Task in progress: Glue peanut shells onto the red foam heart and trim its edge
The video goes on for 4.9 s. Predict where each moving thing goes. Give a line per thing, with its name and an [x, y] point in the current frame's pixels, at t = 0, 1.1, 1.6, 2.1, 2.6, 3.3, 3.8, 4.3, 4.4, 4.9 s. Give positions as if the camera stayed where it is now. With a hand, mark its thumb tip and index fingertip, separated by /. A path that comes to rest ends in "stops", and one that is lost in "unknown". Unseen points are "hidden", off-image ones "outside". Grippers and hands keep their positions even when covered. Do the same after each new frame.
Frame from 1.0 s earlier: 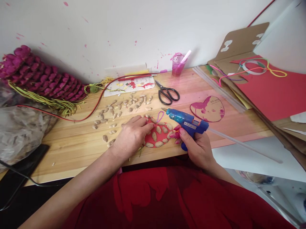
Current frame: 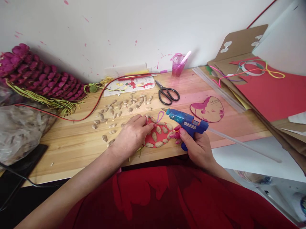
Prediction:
left hand: [151, 129]/[153, 128] [140, 120]/[141, 123] [149, 125]/[153, 127] [147, 124]/[152, 129] [148, 124]/[152, 129] [149, 124]/[152, 129] [149, 125]/[152, 129] [137, 126]/[138, 128] [139, 129]/[140, 130] [144, 130]/[145, 133]

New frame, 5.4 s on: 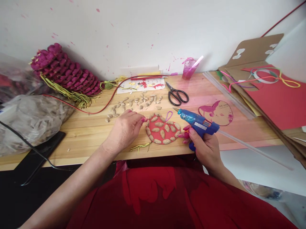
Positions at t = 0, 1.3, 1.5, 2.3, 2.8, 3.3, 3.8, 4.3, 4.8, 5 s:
blue hot glue gun: [198, 123] [198, 124] [198, 123] [198, 124] [197, 124] [201, 124] [190, 138] [187, 137] stops
peanut shell: [155, 130] [155, 130] [155, 130] hidden hidden [153, 120] [146, 123] [146, 125] stops
left hand: [144, 118]/[144, 125] [150, 123]/[147, 128] [150, 125]/[151, 128] [155, 130]/[154, 134] [155, 132]/[155, 134] [152, 125]/[154, 124] [145, 125]/[144, 123] [144, 128]/[145, 125] stops
right hand: [189, 129]/[186, 134] [189, 128]/[185, 132] [189, 128]/[185, 133] [189, 128]/[185, 135] [189, 129]/[185, 133] [192, 130]/[187, 135] [182, 148]/[179, 158] [180, 148]/[180, 164] stops

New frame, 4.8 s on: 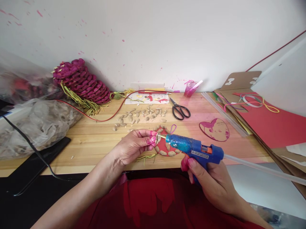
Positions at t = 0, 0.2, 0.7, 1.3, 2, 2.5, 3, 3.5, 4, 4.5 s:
blue hot glue gun: [195, 150] [195, 150] [196, 147] [196, 148] [195, 157] [195, 157] [195, 156] [202, 149] [201, 135] [198, 136]
peanut shell: [158, 138] [158, 138] [158, 137] [158, 137] [157, 134] [158, 134] [158, 133] [158, 132] [163, 139] [164, 141]
left hand: [158, 139]/[156, 136] [158, 140]/[156, 137] [157, 139]/[156, 137] [157, 139]/[155, 136] [157, 136]/[154, 133] [158, 136]/[155, 133] [158, 136]/[155, 134] [158, 135]/[155, 133] [160, 138]/[163, 138] [161, 140]/[162, 142]
right hand: [190, 159]/[190, 176] [189, 158]/[190, 176] [190, 155]/[191, 174] [189, 155]/[187, 169] [187, 166]/[188, 175] [186, 165]/[184, 171] [187, 165]/[192, 178] [194, 157]/[190, 165] [194, 138]/[188, 146] [191, 140]/[188, 151]

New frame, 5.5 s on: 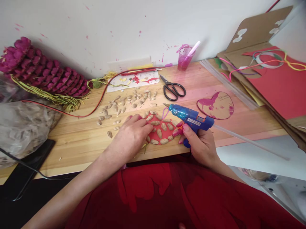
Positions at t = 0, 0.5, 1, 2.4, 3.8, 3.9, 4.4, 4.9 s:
left hand: [150, 130]/[150, 133] [143, 125]/[142, 129] [150, 129]/[151, 131] [148, 129]/[152, 133] [140, 139]/[152, 131] [140, 139]/[153, 131] [144, 133]/[153, 133] [146, 133]/[154, 135]

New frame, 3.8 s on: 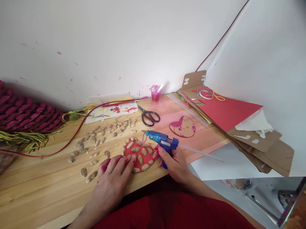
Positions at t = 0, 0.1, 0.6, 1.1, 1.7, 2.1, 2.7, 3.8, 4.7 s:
left hand: [120, 170]/[134, 158] [121, 169]/[134, 158] [125, 161]/[134, 160] [127, 162]/[135, 162] [127, 160]/[135, 160] [127, 161]/[135, 160] [130, 161]/[134, 160] [132, 162]/[133, 164] [133, 161]/[133, 164]
right hand: [159, 147]/[157, 156] [158, 147]/[157, 156] [158, 147]/[156, 154] [158, 147]/[158, 155] [159, 146]/[156, 155] [159, 147]/[157, 156] [159, 147]/[158, 153] [159, 147]/[160, 154] [159, 146]/[159, 149]

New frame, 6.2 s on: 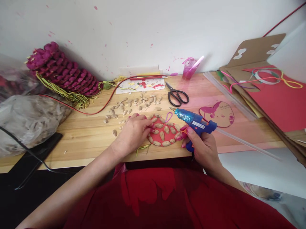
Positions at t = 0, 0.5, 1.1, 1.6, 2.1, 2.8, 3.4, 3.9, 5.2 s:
blue hot glue gun: [196, 122] [195, 121] [196, 122] [195, 122] [197, 122] [201, 122] [202, 115] [210, 116] [209, 117]
left hand: [150, 126]/[153, 130] [149, 126]/[152, 131] [154, 129]/[156, 133] [154, 129]/[156, 135] [152, 129]/[155, 134] [150, 139]/[151, 125] [157, 141]/[159, 135] [165, 121]/[164, 124] [166, 119]/[165, 124]
right hand: [187, 127]/[183, 136] [187, 127]/[183, 136] [187, 128]/[184, 138] [187, 128]/[183, 139] [188, 127]/[184, 137] [195, 128]/[187, 131] [198, 118]/[192, 119] [207, 117]/[195, 121] [204, 120]/[194, 123]

